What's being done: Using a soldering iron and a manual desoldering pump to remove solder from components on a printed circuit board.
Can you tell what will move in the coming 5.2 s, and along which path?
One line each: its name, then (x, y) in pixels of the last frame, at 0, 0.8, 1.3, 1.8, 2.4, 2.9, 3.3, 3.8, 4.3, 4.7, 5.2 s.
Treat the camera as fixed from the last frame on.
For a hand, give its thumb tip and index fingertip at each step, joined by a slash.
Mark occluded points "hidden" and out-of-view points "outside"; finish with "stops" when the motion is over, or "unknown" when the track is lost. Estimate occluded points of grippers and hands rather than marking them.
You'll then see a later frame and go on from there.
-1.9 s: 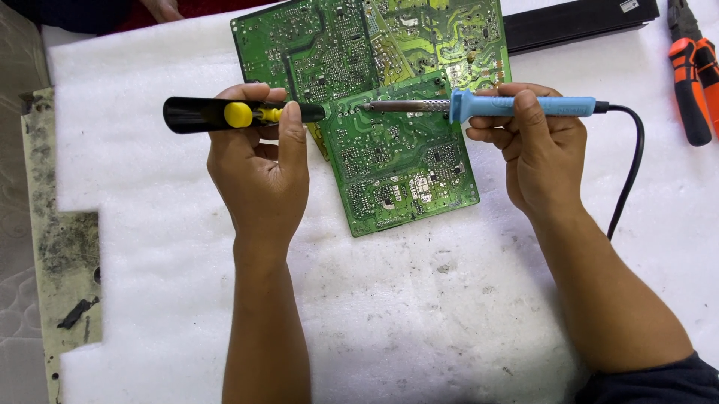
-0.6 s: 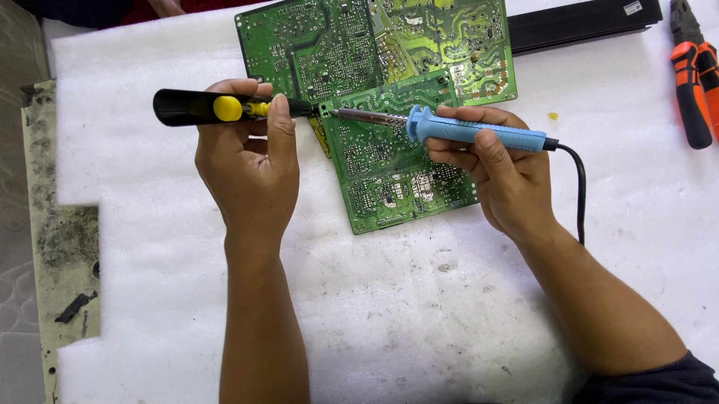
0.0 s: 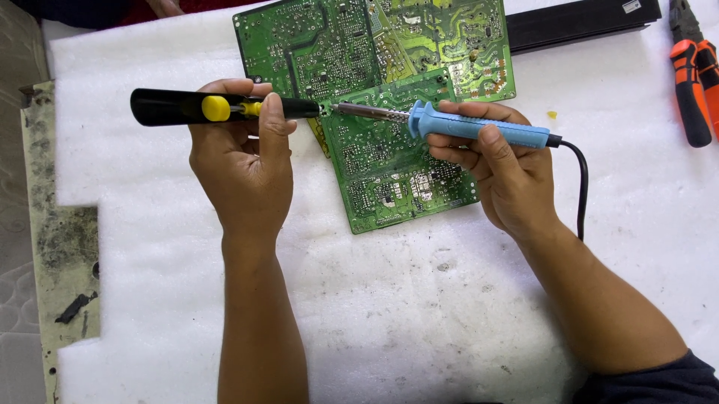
blue soldering iron: (444, 123) (444, 129) (441, 122) (452, 119) (479, 115) (567, 81) (564, 88) (557, 89) (546, 92) (541, 95) (547, 93)
black and yellow desoldering pump: (224, 108) (223, 108) (225, 108) (229, 108) (246, 108) (298, 112) (311, 117) (324, 121) stops
left hand: (271, 99)/(252, 93) (269, 98)/(253, 93) (272, 98)/(256, 93) (275, 99)/(258, 93) (294, 102)/(275, 92) (339, 111)/(325, 103) (351, 113)/(341, 107) (366, 121)/(354, 111) stops
right hand: (486, 130)/(464, 110) (487, 131)/(464, 115) (484, 129)/(462, 112) (497, 120)/(470, 104) (531, 100)/(499, 97) (597, 58)/(599, 66) (606, 49)/(601, 68) (593, 51)/(588, 71) (578, 55)/(575, 73) (570, 58)/(568, 74) (567, 59)/(571, 68)

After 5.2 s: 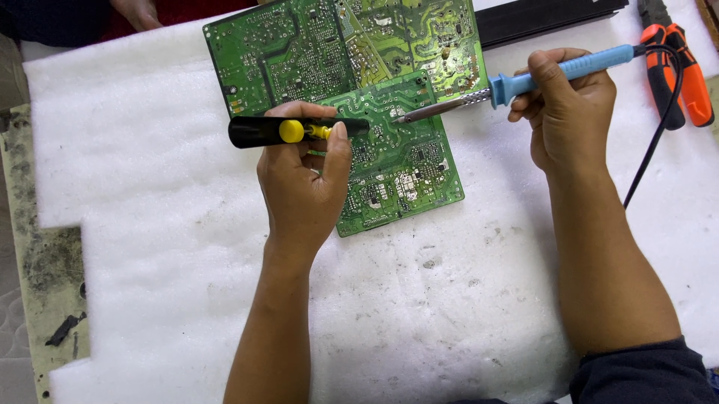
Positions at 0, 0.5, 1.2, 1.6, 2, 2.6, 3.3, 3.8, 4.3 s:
blue soldering iron: (518, 85) (516, 87) (513, 85) (522, 86) (529, 88) (524, 85) (524, 73) (501, 80) (502, 83)
right hand: (534, 52)/(540, 60) (534, 51)/(538, 65) (536, 49)/(539, 62) (540, 49)/(547, 62) (544, 51)/(548, 64) (542, 49)/(549, 61) (558, 41)/(556, 53) (534, 50)/(527, 63) (536, 53)/(528, 65)

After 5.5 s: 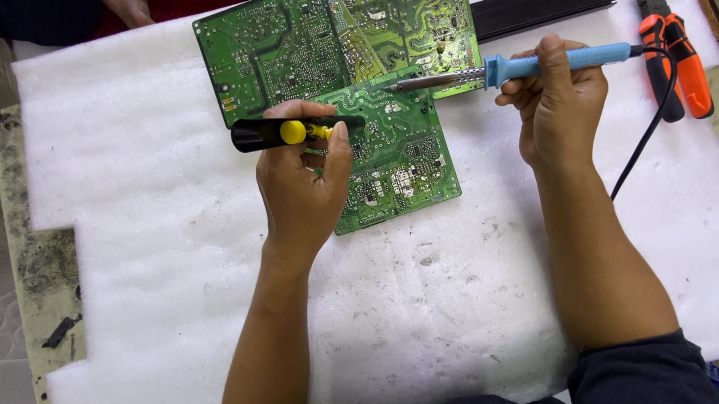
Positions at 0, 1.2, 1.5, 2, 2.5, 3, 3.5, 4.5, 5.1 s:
blue soldering iron: (510, 68) (530, 62) (524, 61) (500, 67) (498, 69) (479, 73) (483, 77) (530, 65) (539, 60)
black and yellow desoldering pump: (299, 130) (299, 130) (299, 130) (299, 130) (297, 130) (295, 128) (296, 129) (254, 124) (235, 121)
left hand: (341, 129)/(325, 117) (340, 130)/(326, 117) (340, 129)/(326, 116) (340, 129)/(324, 117) (339, 129)/(323, 116) (339, 129)/(320, 115) (339, 129)/(323, 115) (301, 118)/(291, 109) (284, 119)/(269, 113)
right hand: (550, 35)/(537, 53) (574, 29)/(558, 48) (568, 29)/(554, 49) (541, 37)/(528, 55) (538, 37)/(526, 54) (519, 46)/(505, 60) (520, 43)/(503, 63) (553, 39)/(568, 32) (561, 31)/(571, 30)

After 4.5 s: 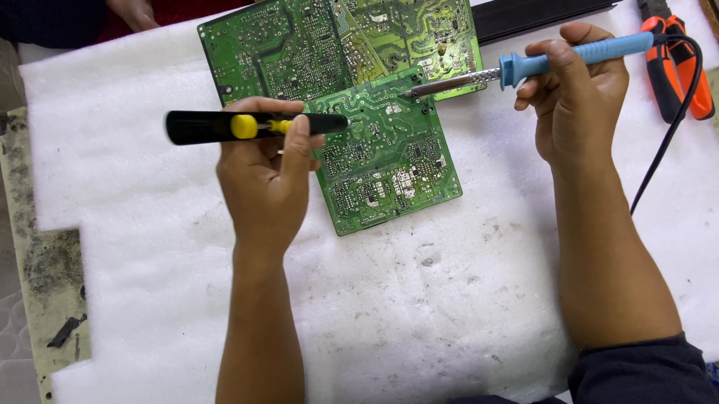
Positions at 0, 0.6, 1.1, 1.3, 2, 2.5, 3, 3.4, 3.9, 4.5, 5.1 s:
blue soldering iron: (530, 66) (539, 62) (529, 67) (522, 71) (501, 80) (487, 84) (507, 82) (507, 78) (493, 80) stops
black and yellow desoldering pump: (256, 126) (238, 123) (244, 124) (246, 125) (253, 129) (238, 122) (242, 119) (244, 119) (256, 116) stops
left hand: (303, 119)/(293, 111) (286, 121)/(271, 115) (290, 123)/(276, 117) (291, 123)/(278, 118) (299, 127)/(284, 122) (285, 119)/(273, 114) (290, 117)/(276, 113) (293, 123)/(275, 115) (303, 123)/(284, 113) stops
right hand: (553, 41)/(568, 34) (560, 33)/(570, 31) (555, 33)/(558, 40) (549, 39)/(551, 44) (525, 53)/(525, 59) (510, 60)/(508, 60) (532, 51)/(531, 57) (533, 46)/(533, 52) (522, 52)/(520, 60) (526, 54)/(523, 61) (519, 54)/(520, 64)

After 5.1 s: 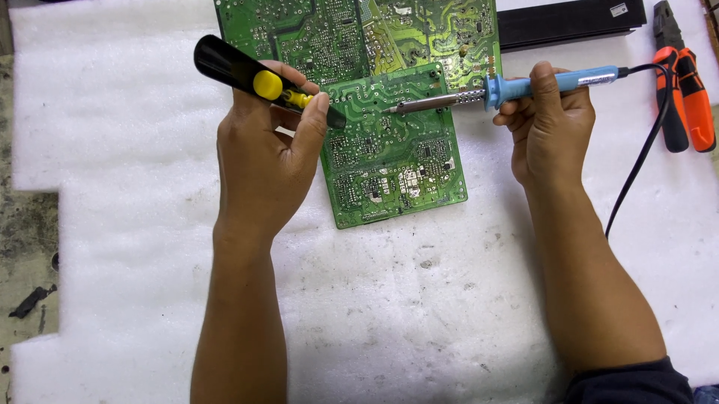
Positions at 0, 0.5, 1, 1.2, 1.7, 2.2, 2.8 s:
blue soldering iron: (508, 90) (519, 93) (518, 113) (508, 138) (485, 173) (489, 163) (492, 165)
black and yellow desoldering pump: (272, 86) (265, 73) (299, 96) stops
left hand: (321, 98)/(303, 86) (296, 99)/(282, 99) (320, 122)/(302, 125) (321, 123)/(304, 123) (326, 126)/(310, 124) stops
right hand: (543, 63)/(541, 75) (547, 73)/(550, 76) (528, 117)/(541, 104) (516, 150)/(525, 138) (498, 193)/(498, 176) (505, 179)/(504, 162) (509, 182)/(508, 166)

